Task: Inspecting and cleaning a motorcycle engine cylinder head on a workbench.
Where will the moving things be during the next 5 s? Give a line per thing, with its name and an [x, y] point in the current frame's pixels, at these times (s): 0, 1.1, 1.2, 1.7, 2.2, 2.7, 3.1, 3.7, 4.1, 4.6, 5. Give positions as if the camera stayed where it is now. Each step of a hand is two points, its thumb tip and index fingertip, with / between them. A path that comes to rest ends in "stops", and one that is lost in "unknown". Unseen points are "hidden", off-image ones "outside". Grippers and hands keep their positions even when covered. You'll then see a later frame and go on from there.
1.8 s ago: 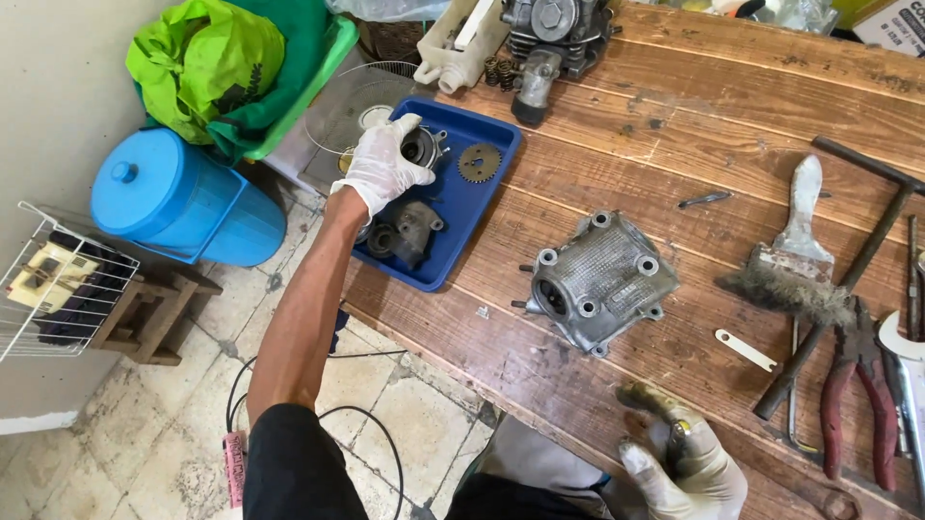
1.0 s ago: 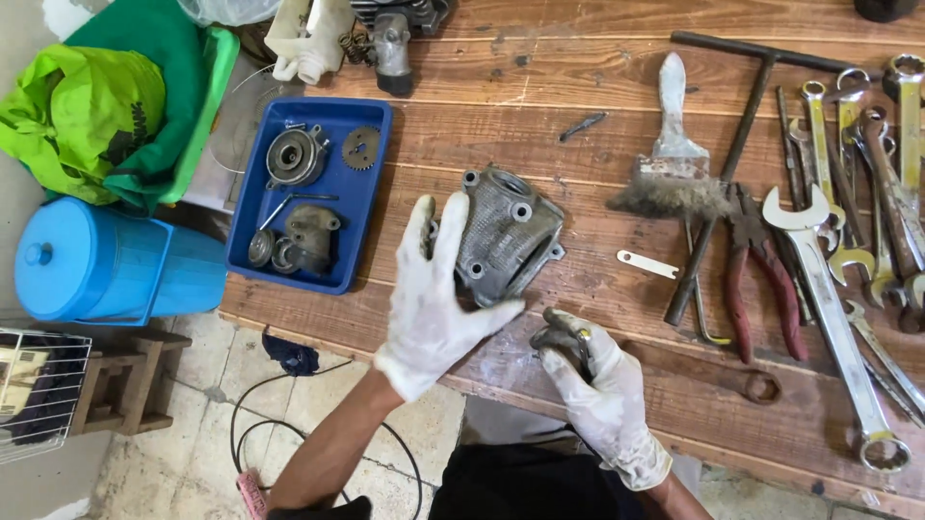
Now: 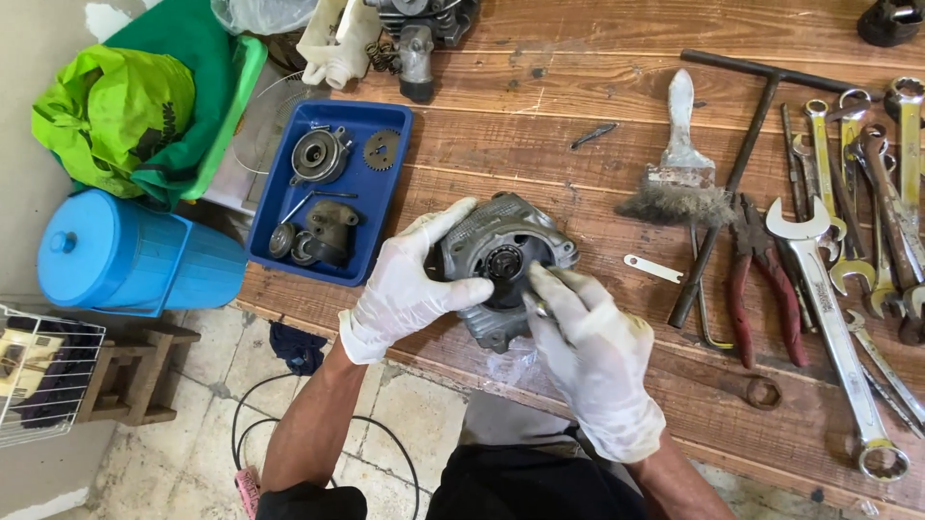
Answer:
grey metal cylinder head: [504, 267] [504, 271] [513, 267] [583, 259] [587, 263] [583, 264] [578, 266] stops
small brass-coloured ring wrench: [542, 308] [539, 266] [561, 249] hidden hidden hidden hidden hidden hidden hidden hidden
left hand: [488, 287]/[469, 201] [485, 346]/[445, 221] [491, 347]/[449, 224] [574, 334]/[508, 213] [568, 340]/[515, 214] [568, 340]/[513, 219] [566, 349]/[512, 223] stops
right hand: [530, 300]/[536, 268] [521, 267]/[525, 252] [545, 258]/[550, 250] [594, 280]/[614, 255] [609, 278]/[621, 252] [614, 254]/[619, 260] [606, 262]/[611, 249] [612, 262]/[609, 248] [611, 250]/[602, 255] [605, 264]/[609, 239] [609, 251]/[601, 247]

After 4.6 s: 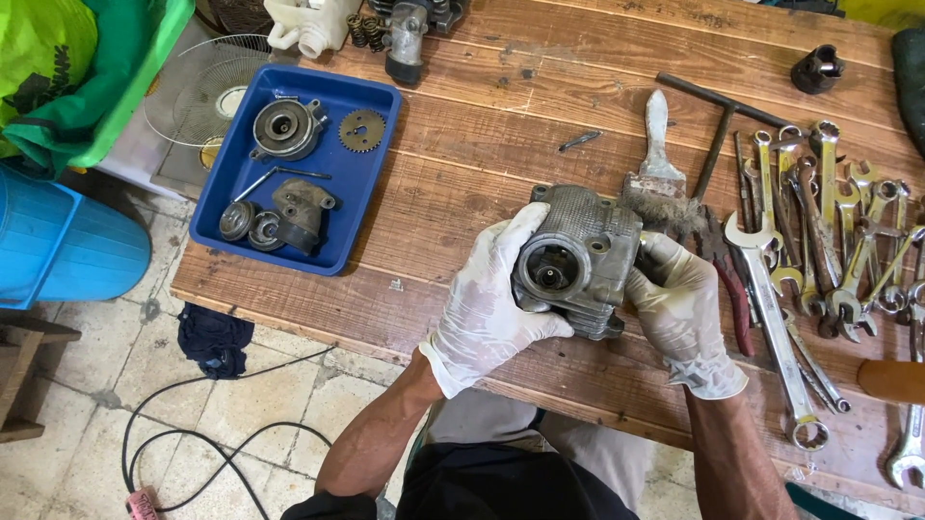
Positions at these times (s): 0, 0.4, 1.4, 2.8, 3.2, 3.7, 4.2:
grey metal cylinder head: [577, 259] [577, 257] [578, 259] [514, 251] [506, 263] [495, 255] [501, 254]
small brass-coloured ring wrench: hidden hidden [645, 244] [626, 264] [598, 273] [584, 263] [584, 259]
left hand: [570, 337]/[537, 210] [572, 337]/[536, 211] [570, 337]/[539, 212] [491, 318]/[466, 191] [477, 330]/[458, 200] [464, 320]/[427, 196] [488, 272]/[464, 193]
right hand: [611, 259]/[611, 236] [616, 246]/[603, 243] [608, 266]/[611, 234] [582, 274]/[602, 234] [561, 292]/[580, 259] [543, 276]/[567, 244] [545, 275]/[572, 243]

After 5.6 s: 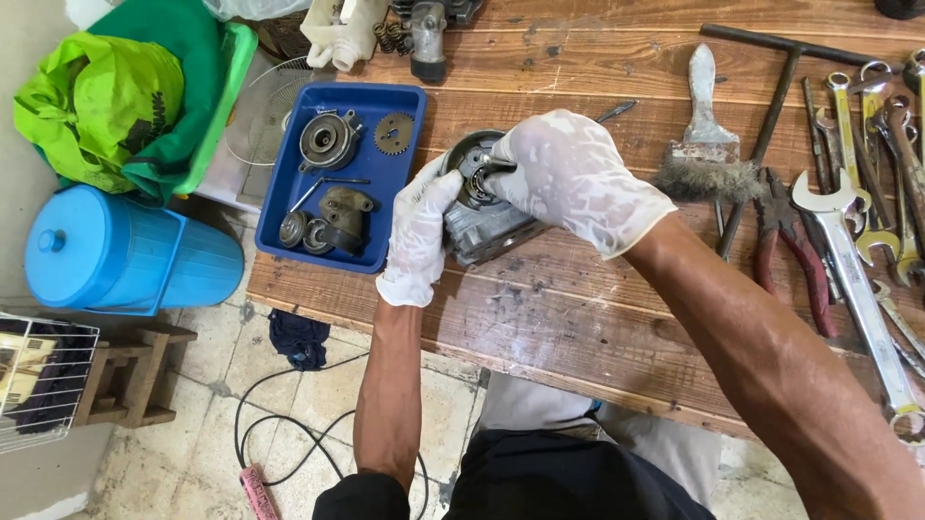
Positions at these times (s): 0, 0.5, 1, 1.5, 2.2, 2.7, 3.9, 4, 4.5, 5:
grey metal cylinder head: [488, 202] [482, 199] [483, 202] [490, 217] [501, 230] [505, 240] [553, 286] [550, 285] [543, 244] [538, 217]
small brass-coloured ring wrench: [491, 160] [476, 161] [485, 162] [507, 211] [526, 240] [551, 245] [614, 345] [618, 340] [613, 268] [612, 216]
left hand: [464, 172]/[464, 144] [460, 159]/[462, 139] [456, 170]/[470, 147] [477, 200]/[469, 155] [478, 224]/[470, 170] [492, 250]/[471, 181] [551, 375]/[492, 257] [518, 343]/[486, 253] [528, 291]/[486, 231] [526, 269]/[491, 218]
right hand: [501, 190]/[508, 170] [496, 183]/[507, 166] [484, 177]/[505, 163] [515, 228]/[502, 197] [530, 251]/[502, 208] [540, 255]/[519, 219] [585, 315]/[592, 301] [586, 311]/[592, 299] [581, 254]/[572, 239] [567, 209]/[564, 204]

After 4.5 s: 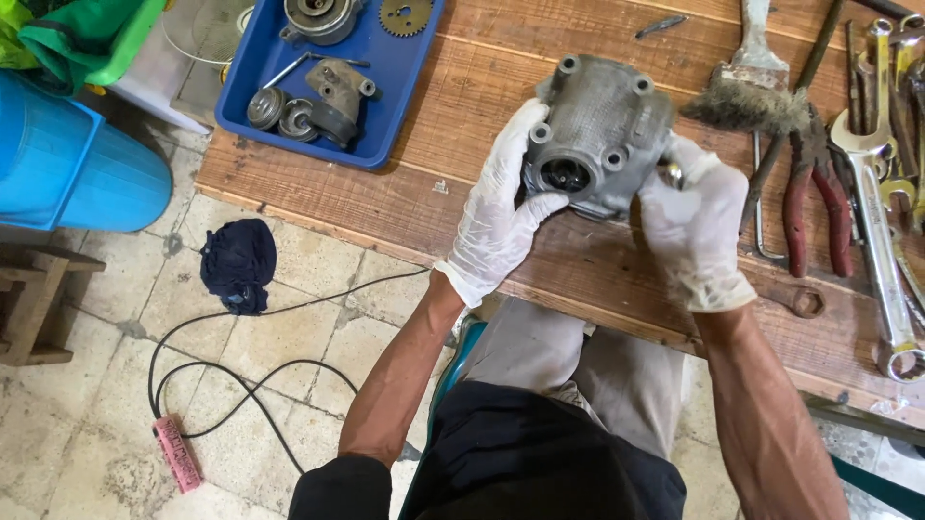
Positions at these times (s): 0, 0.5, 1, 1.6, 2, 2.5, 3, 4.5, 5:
grey metal cylinder head: [598, 137] [598, 103] [597, 100] [599, 100] [600, 133] [591, 134] [593, 129] [602, 125] [600, 136]
small brass-coloured ring wrench: [672, 173] [681, 112] [673, 115] [677, 104] hidden hidden hidden [672, 105] hidden
left hand: [572, 192]/[539, 110] [581, 161]/[548, 93] [579, 155]/[549, 94] [574, 155]/[543, 100] [576, 158]/[545, 99] [570, 154]/[545, 96] [582, 147]/[550, 93] [579, 157]/[588, 146] [545, 142]/[539, 105]
right hand: [637, 155]/[628, 138] [632, 99]/[622, 98] [631, 97]/[623, 101] [637, 94]/[630, 114] unknown

